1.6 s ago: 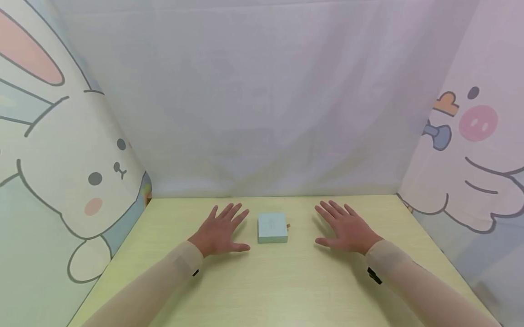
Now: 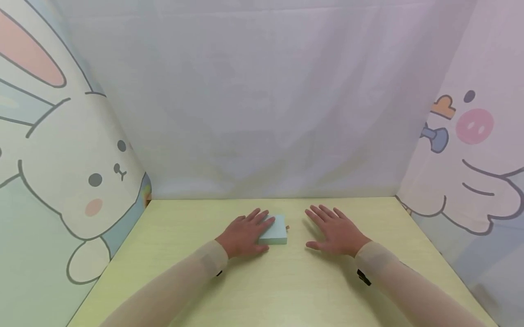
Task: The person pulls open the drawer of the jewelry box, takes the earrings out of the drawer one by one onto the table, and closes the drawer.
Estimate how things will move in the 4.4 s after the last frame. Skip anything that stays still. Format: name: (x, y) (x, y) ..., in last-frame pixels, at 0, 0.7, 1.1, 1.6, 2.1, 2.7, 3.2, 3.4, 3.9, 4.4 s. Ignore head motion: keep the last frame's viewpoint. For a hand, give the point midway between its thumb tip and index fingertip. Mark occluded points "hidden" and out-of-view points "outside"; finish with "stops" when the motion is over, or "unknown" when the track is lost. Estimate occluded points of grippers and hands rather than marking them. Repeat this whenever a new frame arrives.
right hand: (308, 229) (301, 231) (294, 230) (289, 229) (288, 230) (287, 229) (290, 230) (291, 230) (294, 231) (296, 231)

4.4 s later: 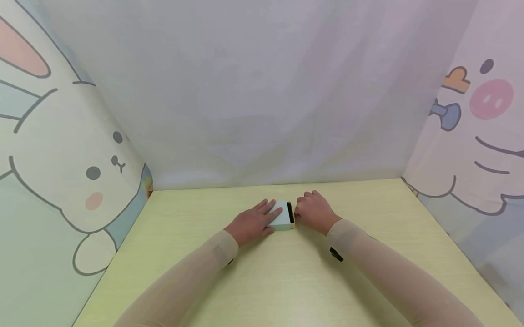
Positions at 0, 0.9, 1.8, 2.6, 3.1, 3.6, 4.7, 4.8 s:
right hand: (300, 218) (303, 218) (310, 218) (315, 217) (317, 217) (320, 217) stops

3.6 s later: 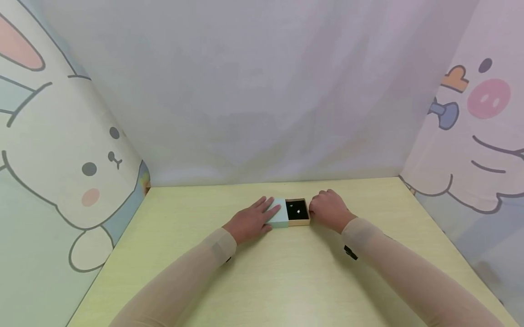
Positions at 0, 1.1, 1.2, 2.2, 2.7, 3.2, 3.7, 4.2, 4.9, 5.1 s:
right hand: (318, 214) (319, 214) (319, 214) (315, 213) (313, 210) (309, 210) (306, 212) stops

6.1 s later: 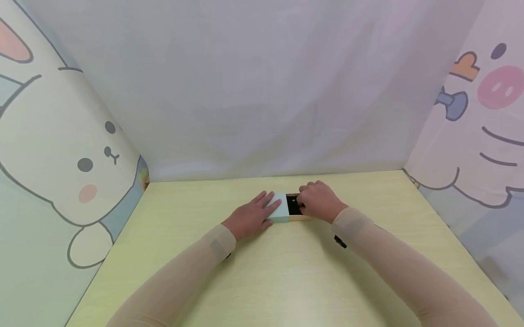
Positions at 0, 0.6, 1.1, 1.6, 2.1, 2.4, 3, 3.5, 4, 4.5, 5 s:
right hand: (305, 210) (306, 209) (305, 209) (306, 207) (307, 206) (307, 206) (309, 204) (310, 204) stops

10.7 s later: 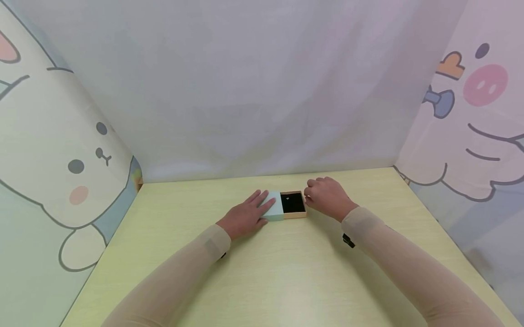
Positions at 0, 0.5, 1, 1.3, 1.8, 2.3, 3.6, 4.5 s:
right hand: (312, 199) (313, 200) (313, 200) (314, 201) (314, 201) (317, 202) (323, 203) (324, 204)

